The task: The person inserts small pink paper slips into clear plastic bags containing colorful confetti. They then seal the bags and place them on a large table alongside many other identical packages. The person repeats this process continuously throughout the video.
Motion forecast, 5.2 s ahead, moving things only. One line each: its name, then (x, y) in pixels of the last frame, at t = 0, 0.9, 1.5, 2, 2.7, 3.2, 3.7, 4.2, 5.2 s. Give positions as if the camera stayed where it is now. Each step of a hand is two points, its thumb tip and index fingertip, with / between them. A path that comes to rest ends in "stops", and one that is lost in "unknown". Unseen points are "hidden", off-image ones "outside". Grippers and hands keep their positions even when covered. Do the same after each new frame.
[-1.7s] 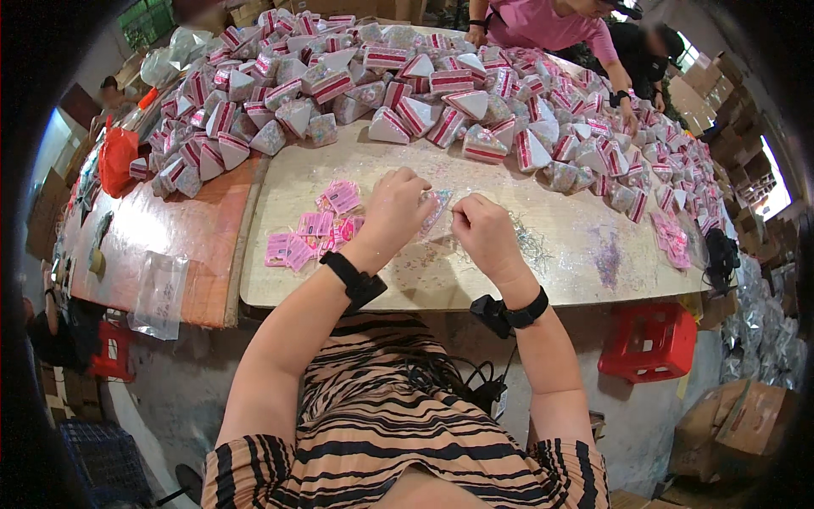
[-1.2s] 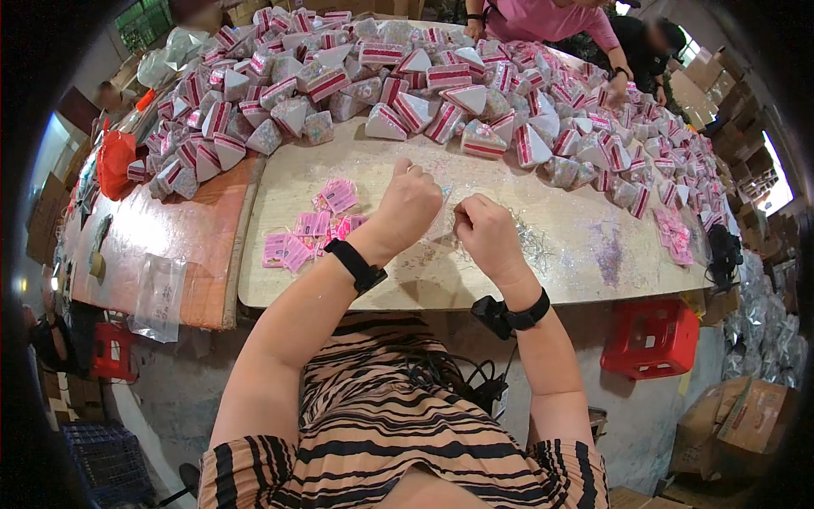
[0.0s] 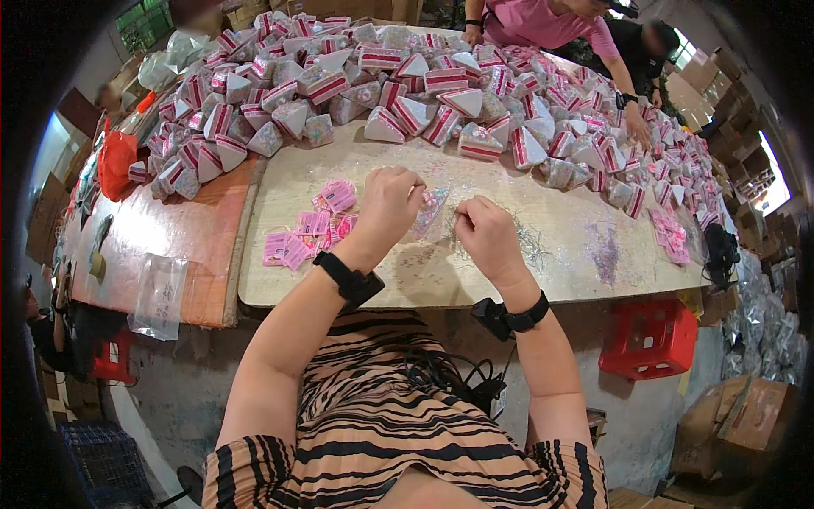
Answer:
glittery cake-slice ornament: (430, 207) (424, 204) (424, 204) (436, 205) (438, 211) (442, 204) (432, 212) (428, 218) (645, 192)
left hand: (423, 189)/(420, 187) (427, 245)/(429, 249) (437, 238)/(435, 243) (430, 228)/(421, 189) (430, 234)/(428, 192) (424, 228)/(434, 192) (419, 235)/(425, 193) (416, 242)/(424, 198) (404, 314)/(406, 266)
right hand: (459, 218)/(463, 214) (444, 258)/(443, 251) (450, 254)/(453, 246) (457, 220)/(458, 213) (456, 222)/(456, 214) (456, 222)/(458, 219) (451, 222)/(453, 220) (440, 222)/(442, 225) (661, 196)/(665, 198)

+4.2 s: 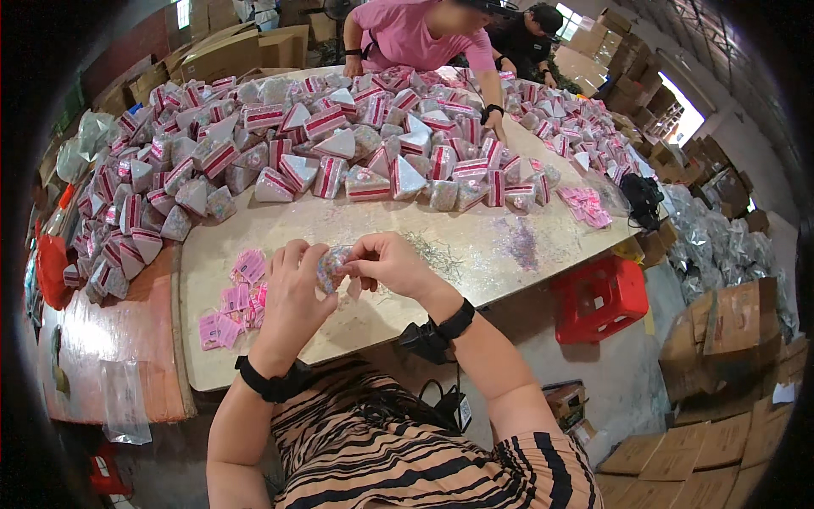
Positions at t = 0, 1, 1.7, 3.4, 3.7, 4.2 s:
glittery cake-slice ornament: (333, 267) (545, 170) (544, 175) hidden hidden hidden
glittery cake-slice ornament: hidden hidden (397, 227) (405, 221) (403, 218) (397, 198)
left hand: (329, 292)/(324, 249) (342, 361)/(329, 316) (340, 377)/(332, 324) (403, 234)/(410, 204) (413, 204)/(412, 194) (399, 187)/(397, 179)
right hand: (345, 267)/(349, 269) (562, 169)/(567, 169) (465, 157)/(479, 149) (416, 276)/(423, 236) (411, 277)/(417, 233) (386, 283)/(385, 235)

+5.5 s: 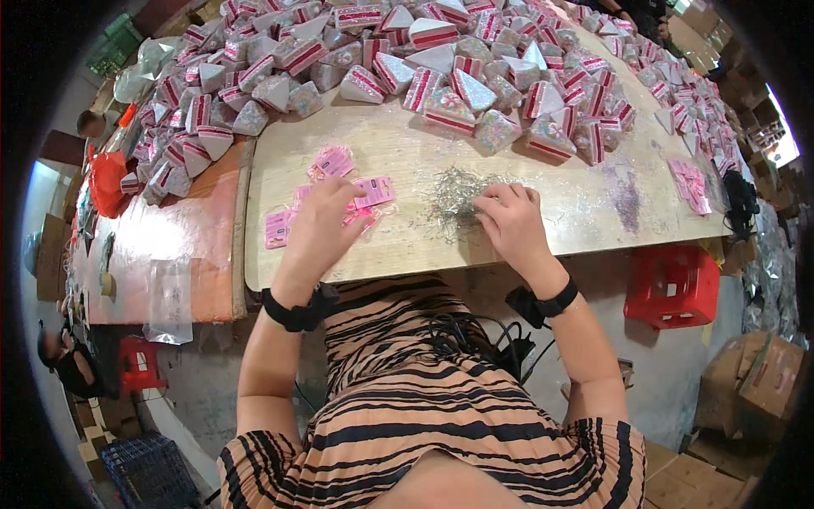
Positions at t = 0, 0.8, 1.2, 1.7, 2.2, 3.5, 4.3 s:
pink paper tag with string: hidden hidden hidden (408, 163) (426, 149) (450, 182) (441, 181)
left hand: (365, 218)/(358, 194) (373, 199)/(365, 182) (372, 196)/(364, 177) (402, 154)/(412, 149) (419, 142)/(427, 150) (446, 163)/(460, 160) (441, 162)/(457, 161)
right hand: (485, 217)/(479, 206) (495, 194)/(493, 188) (500, 187)/(500, 181) (493, 184)/(486, 186) (496, 184)/(491, 186) (481, 177)/(477, 178) (476, 174)/(473, 174)

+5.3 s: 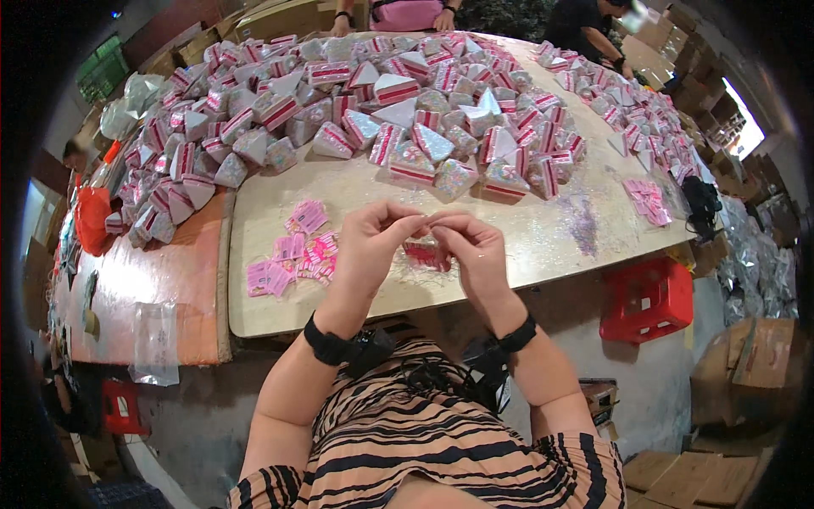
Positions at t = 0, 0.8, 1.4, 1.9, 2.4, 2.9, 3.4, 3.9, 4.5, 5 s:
glittery cake-slice ornament: (505, 179) (505, 179) (505, 179) (505, 179) (505, 179) (505, 179) (509, 173) (518, 152) (502, 184) (505, 186)
pink paper tag with string: (426, 253) (436, 257) (443, 260) (495, 224) (544, 234) (535, 250) (526, 264) (550, 253) (520, 241) (519, 246)
left hand: (417, 218)/(422, 219) (434, 251)/(444, 242) (453, 253)/(448, 259) (476, 236)/(474, 247) (507, 225)/(505, 237) (519, 225)/(517, 234) (521, 197)/(519, 175) (523, 156)/(508, 148) (491, 167)/(498, 178) (493, 171)/(499, 179)
right hand: (438, 229)/(432, 220) (454, 254)/(451, 256) (464, 264)/(465, 255) (488, 251)/(487, 234) (519, 246)/(521, 226) (529, 241)/(532, 227) (551, 241)/(556, 236) (559, 241)/(565, 236) (526, 211)/(532, 210) (523, 215)/(527, 214)

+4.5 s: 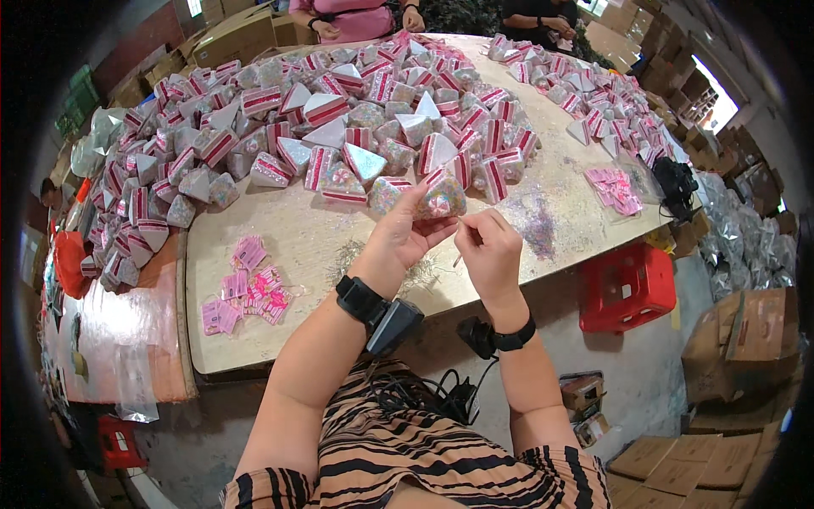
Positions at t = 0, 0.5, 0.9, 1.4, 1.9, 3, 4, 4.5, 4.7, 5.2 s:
glittery cake-slice ornament: (440, 196) (443, 198) (431, 197) (422, 195) (414, 195) (397, 210) (447, 205) hidden hidden hidden
pink paper tag with string: (458, 258) (458, 263) (460, 265) (456, 264) (451, 265) (424, 251) (436, 242) hidden hidden hidden
left hand: (423, 179)/(435, 190) (426, 184)/(436, 191) (436, 192)/(414, 190) (427, 194)/(407, 187) (413, 191)/(402, 187) (383, 206)/(386, 206) (294, 267)/(304, 258) (321, 302)/(320, 289) (326, 314)/(320, 300) (317, 319)/(313, 307)
right hand: (462, 224)/(467, 223) (460, 229)/(464, 227) (466, 228)/(469, 229) (460, 227)/(459, 230) (452, 226)/(451, 230) (424, 238)/(430, 239) (474, 184)/(444, 178) (503, 236)/(500, 232) (448, 290)/(447, 285) (461, 306)/(467, 286)

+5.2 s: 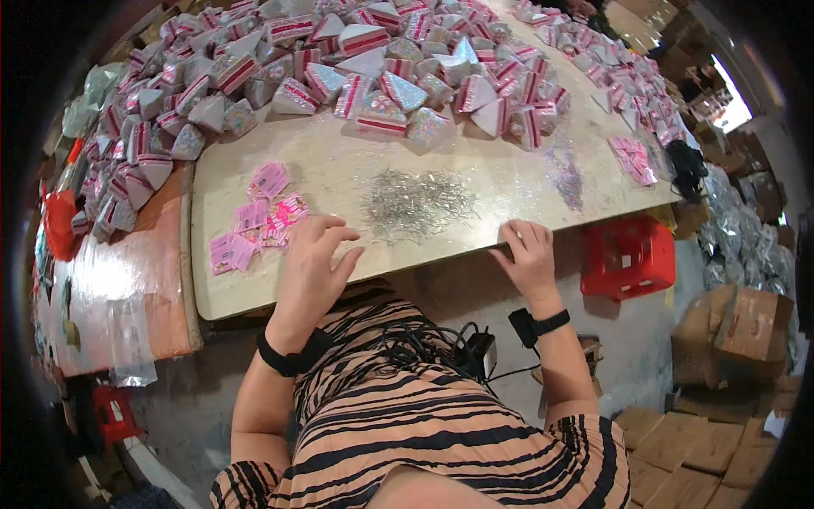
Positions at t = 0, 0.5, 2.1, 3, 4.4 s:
pink paper tag with string: hidden hidden (318, 200) (374, 219) (505, 178)
left hand: (354, 251)/(351, 237) (295, 250)/(282, 231) (329, 187)/(329, 180) (352, 213)/(357, 174) (462, 183)/(454, 190)
right hand: (495, 250)/(505, 230) (519, 225)/(522, 223) (353, 168)/(351, 163) (365, 186)/(363, 190) (475, 199)/(477, 191)

